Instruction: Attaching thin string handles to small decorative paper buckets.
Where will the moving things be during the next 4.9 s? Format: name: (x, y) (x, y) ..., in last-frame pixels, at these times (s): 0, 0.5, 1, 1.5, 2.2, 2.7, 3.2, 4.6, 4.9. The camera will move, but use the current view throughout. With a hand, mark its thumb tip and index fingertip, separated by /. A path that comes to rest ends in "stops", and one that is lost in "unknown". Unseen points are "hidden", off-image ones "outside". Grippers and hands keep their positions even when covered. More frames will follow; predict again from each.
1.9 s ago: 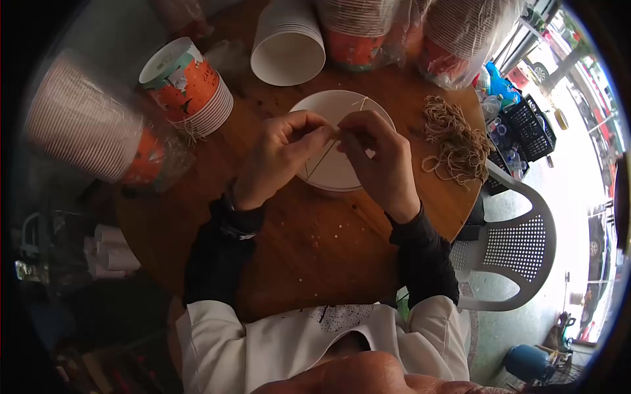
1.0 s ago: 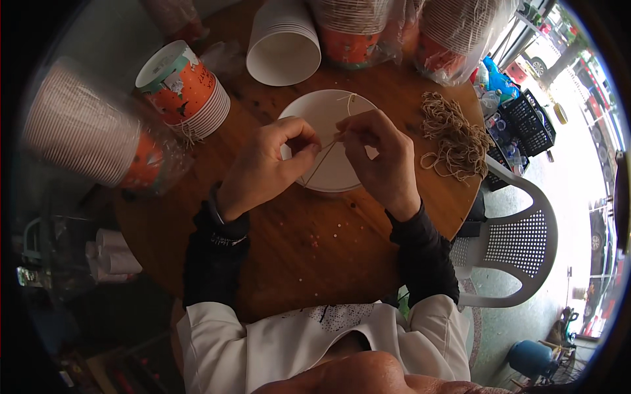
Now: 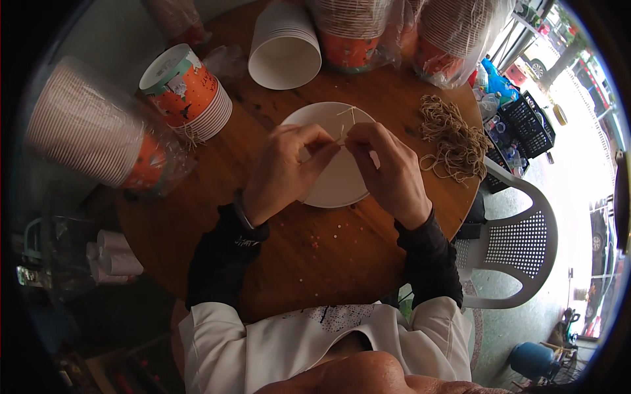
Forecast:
orange paper bucket: (330, 158) (353, 151) (358, 153) (303, 125) (162, 73) (173, 85) stops
orange paper bucket: (285, 62) (285, 62) (285, 62) (285, 62) (285, 62) (285, 62) (285, 62) (298, 114) (279, 114)
thin twine string: (343, 138) (363, 157) (371, 160) (308, 140) (181, 90) hidden hidden hidden hidden
left hand: (334, 143)/(329, 137) (332, 188)/(326, 188) (339, 206)/(337, 199) (273, 141)/(265, 135) (160, 107)/(164, 108) (167, 85)/(155, 65) (258, 93)/(243, 80) (261, 125)/(256, 125) (246, 135)/(242, 133)
right hand: (358, 147)/(356, 133) (414, 110)/(415, 106) (402, 121)/(405, 114) (366, 159)/(353, 141) (377, 149)/(373, 134) (382, 142)/(380, 136) (338, 96)/(339, 83) (429, 118)/(428, 113) (448, 131)/(450, 129)

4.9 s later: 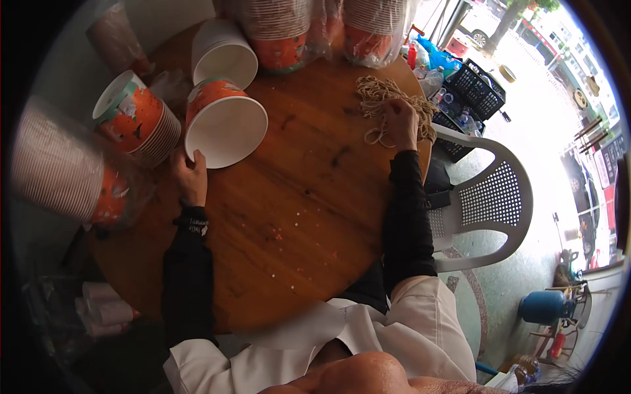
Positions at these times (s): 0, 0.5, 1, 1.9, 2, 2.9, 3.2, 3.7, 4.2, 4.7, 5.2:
orange paper bucket: (224, 123) (233, 114) (283, 79) (283, 79) (283, 79) (283, 79) (283, 79) (283, 79) (283, 79) (243, 99) (236, 117)
thin twine string: hidden hidden (344, 120) (328, 114) (330, 108) (309, 118) (305, 118) (297, 126) (313, 142) (333, 118) (329, 142)
left hand: (197, 149)/(193, 148) (217, 152)/(215, 159) (293, 140)/(302, 138) (304, 137)/(309, 139) (296, 135)/(299, 137) (277, 116)/(286, 138) (282, 122)/(285, 132) (288, 131)/(287, 128) (288, 135)/(292, 129) (285, 126)/(274, 114) (256, 158)/(249, 157)
right hand: (389, 104)/(391, 102) (402, 145)/(402, 140) (345, 106)/(341, 113) (333, 98)/(332, 100) (332, 107)/(330, 107) (299, 126)/(300, 128) (298, 128)/(300, 128) (298, 128)/(301, 126) (304, 131)/(306, 133) (337, 102)/(333, 102) (275, 143)/(275, 145)

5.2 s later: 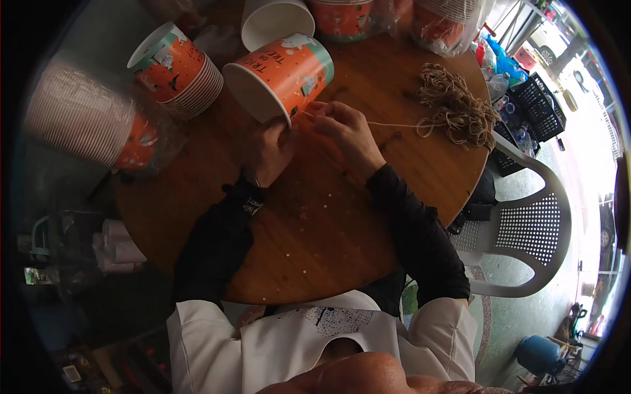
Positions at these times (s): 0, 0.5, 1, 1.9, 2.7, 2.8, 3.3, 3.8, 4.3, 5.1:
orange paper bucket: (280, 79) (283, 78) (279, 80) (272, 82) (277, 60) (276, 60) (284, 69) (285, 67) (288, 66) (303, 68)
thin twine string: (380, 124) (373, 126) (373, 126) (375, 115) (388, 115) (388, 112) (351, 108) (341, 98) (341, 103) (342, 108)
left hand: (297, 125)/(289, 123) (296, 125)/(292, 120) (303, 129)/(299, 122) (306, 129)/(308, 124) (317, 100)/(319, 93) (319, 103)/(321, 97) (332, 99)/(334, 102) (331, 98)/(334, 97) (326, 100)/(324, 101) (334, 104)/(338, 105)
right hand: (320, 114)/(319, 116) (312, 123)/(313, 122) (311, 124)/(313, 125) (317, 116)/(323, 111) (343, 112)/(343, 108) (342, 110)/(342, 106) (359, 94)/(359, 92) (350, 101)/(351, 99) (359, 104)/(359, 100) (345, 108)/(345, 102)

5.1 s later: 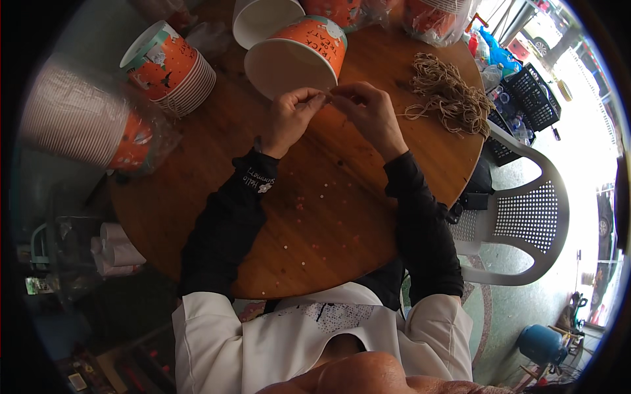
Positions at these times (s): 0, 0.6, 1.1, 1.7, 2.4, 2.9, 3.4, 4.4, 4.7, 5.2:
orange paper bucket: (295, 59) (292, 59) (291, 59) (292, 61) (290, 58) (294, 59) (294, 60) (295, 54) (305, 79) (284, 93)
thin twine string: (335, 98) (332, 100) (331, 99) (330, 99) (335, 98) (351, 116) (346, 117) (379, 81) (351, 60) (344, 68)
left hand: (327, 94)/(331, 95) (327, 99)/(325, 96) (321, 95)/(327, 99) (318, 94)/(329, 96) (320, 99)/(326, 97) (329, 105)/(333, 100) (334, 102)/(337, 102) (332, 95)/(331, 90) (268, 70)/(271, 63) (253, 96)/(264, 85)
right hand: (338, 98)/(338, 92) (339, 103)/(339, 98) (335, 103)/(335, 98) (333, 103)/(332, 93) (346, 93)/(347, 92) (351, 88)/(351, 84) (343, 93)/(344, 89) (440, 69)/(438, 74) (423, 64)/(421, 71) (411, 56)/(409, 60)

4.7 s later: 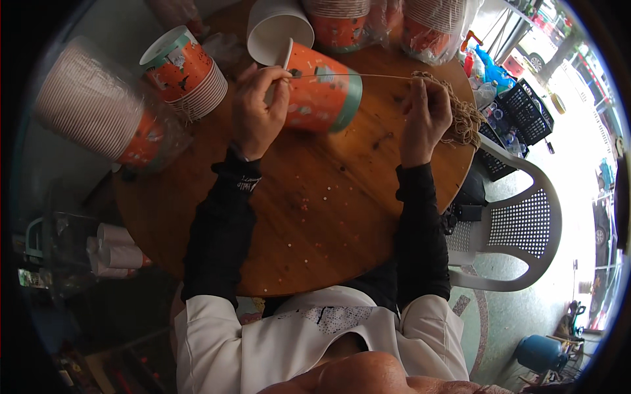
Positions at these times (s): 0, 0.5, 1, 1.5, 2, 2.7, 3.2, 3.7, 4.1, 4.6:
orange paper bucket: (315, 91) (297, 101) (281, 102) (268, 83) (268, 83) (268, 83) (268, 83) (268, 83) (272, 84) (273, 88)
thin twine string: (357, 75) (351, 82) (334, 81) (305, 82) (312, 83) (310, 81) (309, 81) (310, 81) (335, 69) (312, 76)
left hand: (285, 80)/(289, 73) (272, 101)/(283, 91) (229, 91)/(240, 88) (319, 123)/(331, 117) (326, 140)/(327, 141) (295, 107)/(307, 128) (311, 120)/(306, 126) (311, 125)/(308, 120) (281, 99)/(282, 87) (281, 110)/(284, 90)
right hand: (418, 80)/(417, 85) (408, 73)/(407, 76) (367, 93)/(368, 94) (361, 85)/(356, 96) (354, 93)/(353, 92) (327, 118)/(329, 119) (321, 127)/(323, 124) (322, 126)/(324, 125) (397, 78)/(394, 77) (331, 102)/(328, 103)

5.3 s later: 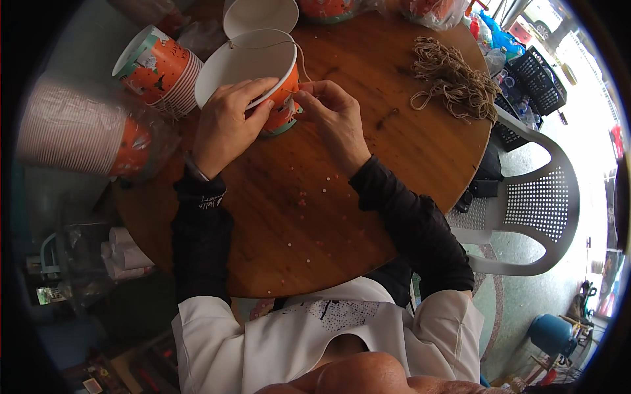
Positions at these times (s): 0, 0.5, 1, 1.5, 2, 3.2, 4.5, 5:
orange paper bucket: (250, 79) (244, 83) (244, 82) (248, 80) (250, 80) (254, 82) (264, 77) (268, 78)
thin twine string: (300, 51) (289, 50) (290, 64) (298, 73) (296, 87) (308, 68) (312, 72) (316, 75)
left hand: (269, 102)/(276, 78) (232, 111)/(246, 85) (248, 104)/(253, 89) (266, 105)/(270, 87) (270, 109)/(277, 88) (274, 105)/(274, 97) (282, 72)/(292, 64) (304, 73)/(310, 71)
right hand: (303, 90)/(301, 93) (314, 85)/(311, 87) (276, 134)/(279, 126) (279, 146)/(274, 139) (278, 153)/(276, 150) (305, 95)/(305, 96) (316, 79)/(313, 84) (317, 80)/(313, 84)

